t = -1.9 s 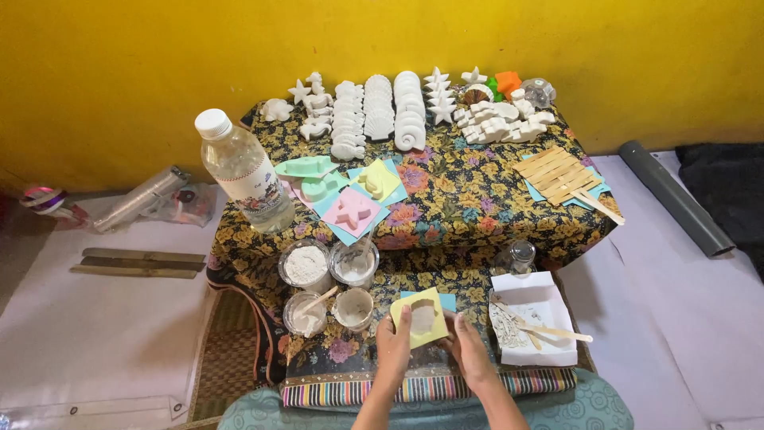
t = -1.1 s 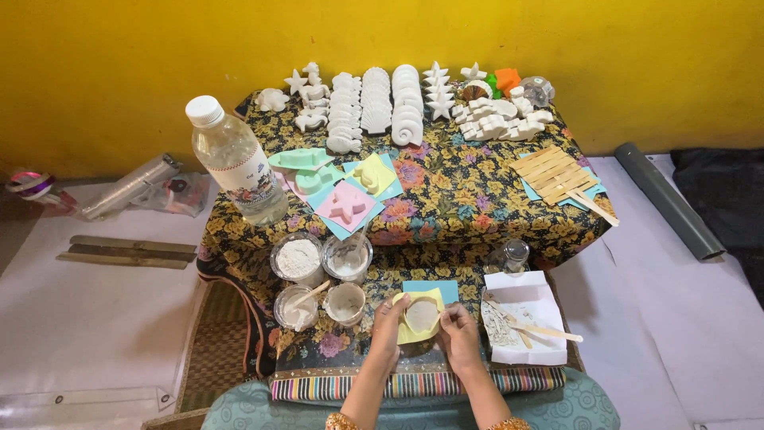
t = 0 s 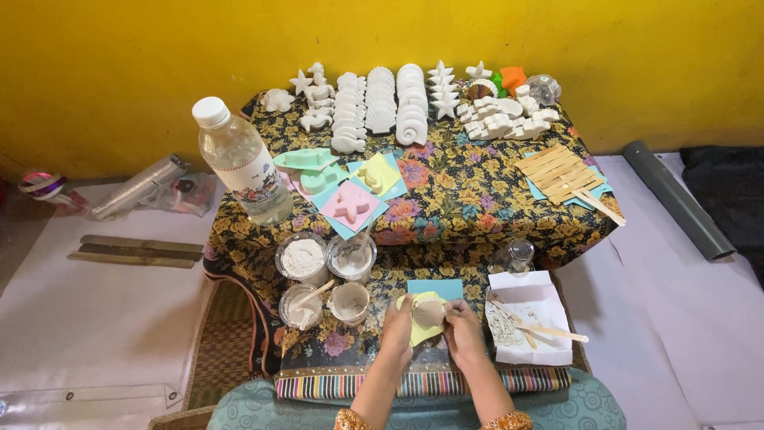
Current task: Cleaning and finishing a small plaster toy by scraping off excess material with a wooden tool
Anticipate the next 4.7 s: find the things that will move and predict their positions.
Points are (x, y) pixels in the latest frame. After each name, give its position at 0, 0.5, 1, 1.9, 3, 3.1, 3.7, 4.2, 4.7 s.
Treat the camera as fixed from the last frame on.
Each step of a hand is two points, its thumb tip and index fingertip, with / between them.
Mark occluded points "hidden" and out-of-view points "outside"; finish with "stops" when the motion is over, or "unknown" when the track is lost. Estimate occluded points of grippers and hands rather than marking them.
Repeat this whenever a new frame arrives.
yellow silicone shell mold: (424, 319) (418, 315) (423, 305) (412, 315) (535, 313) (533, 315) (538, 307) (463, 298) (452, 305)
white plaster scallop shell: (429, 313) (426, 314) (433, 324) (455, 304) (445, 308) (445, 308) (445, 308) hidden hidden
left hand: (406, 297)/(404, 301) (404, 293)/(403, 293) (405, 289)/(410, 288) (405, 307)/(400, 302) (523, 303)/(519, 290) (523, 306)/(518, 291) (507, 313)/(493, 289) (437, 298)/(458, 289) (427, 308)/(443, 296)
right hand: (446, 315)/(447, 308) (422, 324)/(431, 298) (443, 333)/(441, 317) (457, 302)/(466, 286) (545, 308)/(557, 299) (544, 312)/(550, 292) (565, 323)/(559, 306) (511, 326)/(510, 306) (466, 326)/(457, 314)

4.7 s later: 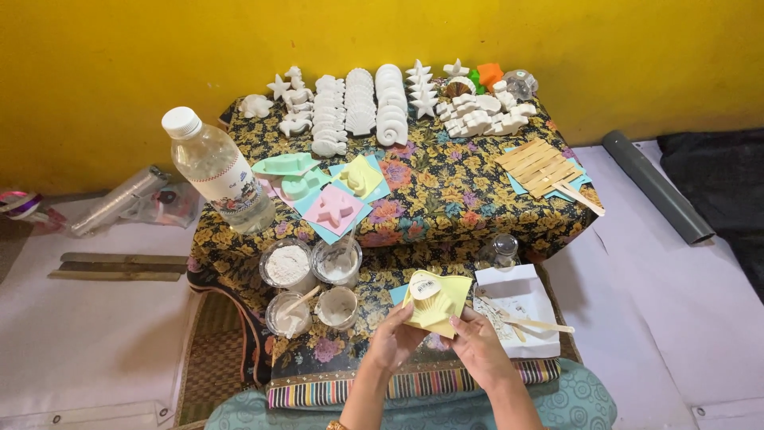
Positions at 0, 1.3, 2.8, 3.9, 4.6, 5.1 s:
yellow silicone shell mold: (436, 301) (441, 313) (291, 164) (292, 173) stops
white plaster scallop shell: hidden hidden hidden (421, 303) (467, 310) (499, 303)
left hand: (411, 306)/(428, 293) (414, 293)/(424, 277) (378, 324)/(378, 324) (377, 329)/(378, 327) (463, 312)/(464, 308) (504, 311)/(493, 296)
right hand: (451, 322)/(442, 310) (466, 304)/(456, 304) (307, 149)/(308, 154) (408, 318)/(429, 285) (488, 337)/(499, 303) (548, 322)/(549, 309)

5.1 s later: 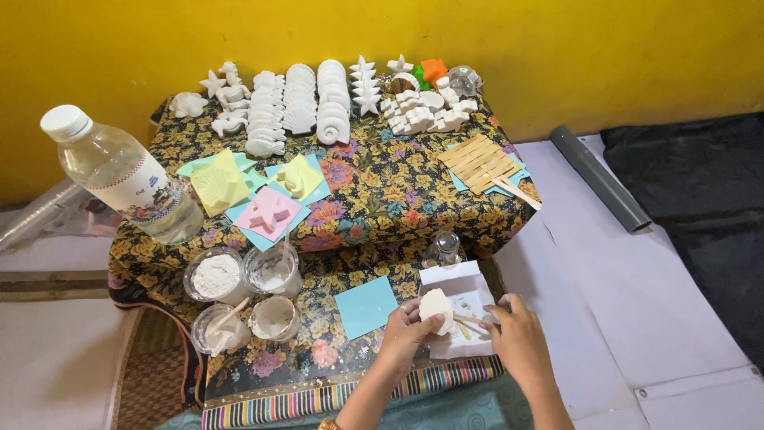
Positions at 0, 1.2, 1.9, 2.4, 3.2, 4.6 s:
white plaster scallop shell: (436, 311) (453, 311) (452, 313) (454, 313) (444, 301) (451, 308)
wooden popsicle stick: (479, 321) (472, 326) (478, 315) (505, 314) (478, 319) (485, 319)
left hand: (440, 318)/(433, 303) (445, 307)/(446, 296) (444, 308)/(444, 299) (450, 308)/(448, 298) (440, 296)/(446, 292) (459, 306)/(458, 294)
right hand: (488, 325)/(489, 311) (478, 342)/(477, 330) (478, 326)/(479, 315) (493, 306)/(495, 289) (479, 330)/(479, 315) (469, 315)/(469, 314)

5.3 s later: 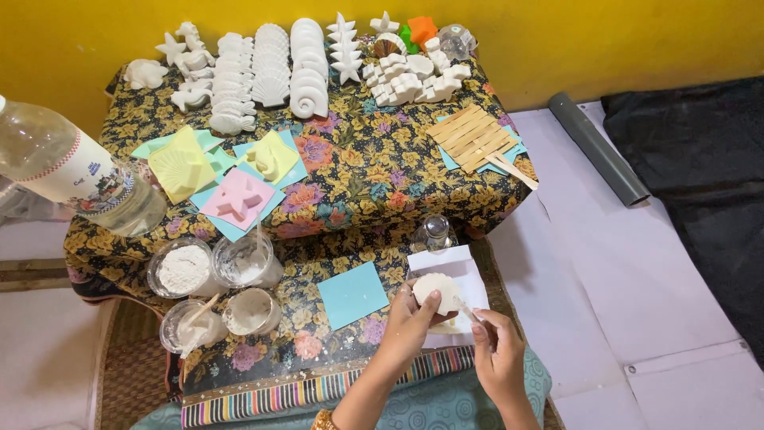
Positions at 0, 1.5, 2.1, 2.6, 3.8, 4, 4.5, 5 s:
left hand: (435, 292)/(434, 283) (438, 293)/(435, 263) (437, 296)/(437, 280) (437, 292)/(437, 272) (440, 300)/(439, 277) (440, 302)/(437, 277) (435, 305)/(438, 273) (445, 310)/(440, 290)
right hand: (474, 327)/(477, 313) (467, 320)/(467, 309) (469, 312)/(473, 305) (464, 320)/(466, 313) (466, 316)/(470, 317) (468, 315)/(471, 316) (460, 321)/(464, 322) (461, 304)/(457, 307)

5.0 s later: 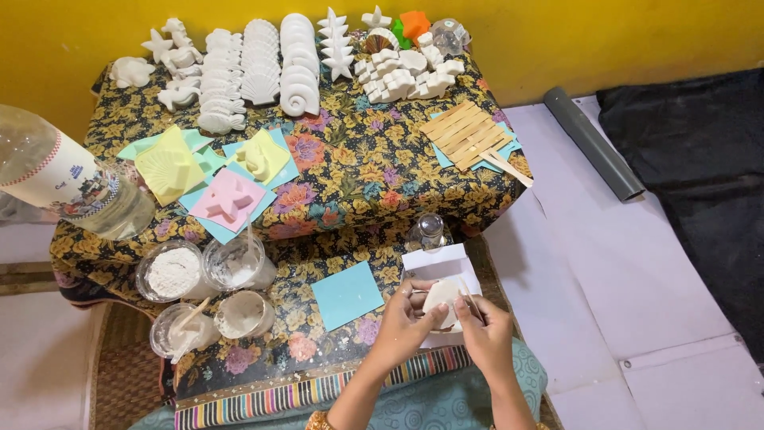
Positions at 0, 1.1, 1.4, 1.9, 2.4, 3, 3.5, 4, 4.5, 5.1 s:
white plaster scallop shell: (444, 302) (435, 301) (435, 303) (441, 308) (428, 296) (431, 297) (430, 300) (436, 301) (428, 295) (428, 298)
wooden popsicle stick: (473, 305) (458, 306) (459, 304) (472, 293) (475, 295) (462, 317) (459, 303) (475, 296) (483, 309) (457, 323)
left hand: (442, 310)/(436, 290) (433, 302)/(435, 282) (433, 303)/(438, 284) (440, 309)/(434, 291) (433, 302)/(431, 281) (431, 296)/(429, 272) (431, 300)/(429, 275) (435, 302)/(428, 284) (425, 293)/(424, 280) (426, 294)/(427, 279)
right hand: (457, 304)/(454, 307) (462, 313)/(466, 315) (463, 312)/(468, 317) (455, 308)/(468, 286) (478, 301)/(460, 285) (460, 326)/(459, 319) (463, 317)/(465, 309) (467, 306)/(472, 286) (472, 311)/(469, 298) (452, 334)/(453, 329)

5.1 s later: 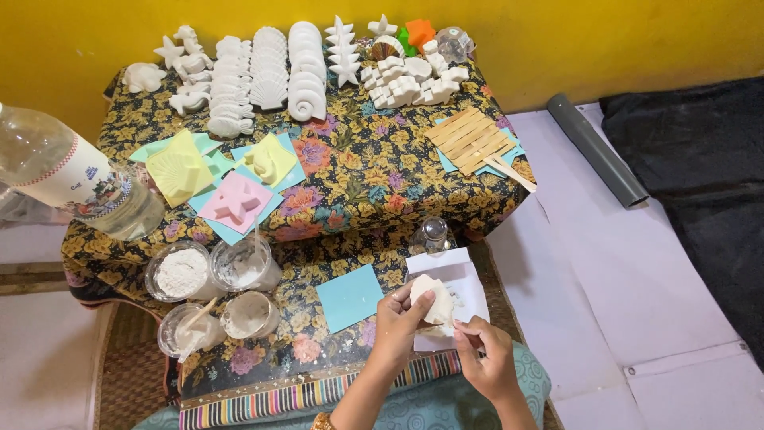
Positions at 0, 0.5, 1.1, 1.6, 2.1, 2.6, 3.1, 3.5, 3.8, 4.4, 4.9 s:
white plaster scallop shell: (431, 300) (433, 300) (435, 304) (441, 311) (441, 306) (442, 305) (443, 305) (446, 308) stops
wooden popsicle stick: (460, 325) (473, 307) (464, 321) (489, 311) (475, 311) (493, 316) (495, 305) (501, 307) (481, 317) (482, 317) (441, 301)
left hand: (429, 296)/(431, 282) (435, 297)/(436, 281) (434, 299)/(435, 281) (442, 308)/(440, 288) (441, 309)/(436, 293) (420, 297)/(444, 305) (425, 297)/(444, 306) (439, 307)/(444, 302) (442, 304)/(446, 294) (422, 308)/(439, 299) (431, 308)/(447, 291)
right hand: (455, 336)/(455, 331) (472, 318)/(471, 313) (463, 331)/(465, 330) (475, 314)/(483, 299) (454, 325)/(458, 305) (469, 322)/(485, 291) (473, 312)/(468, 316) (481, 311)/(473, 310) (460, 322)/(466, 313) (474, 319)/(476, 301) (451, 321)/(454, 312)

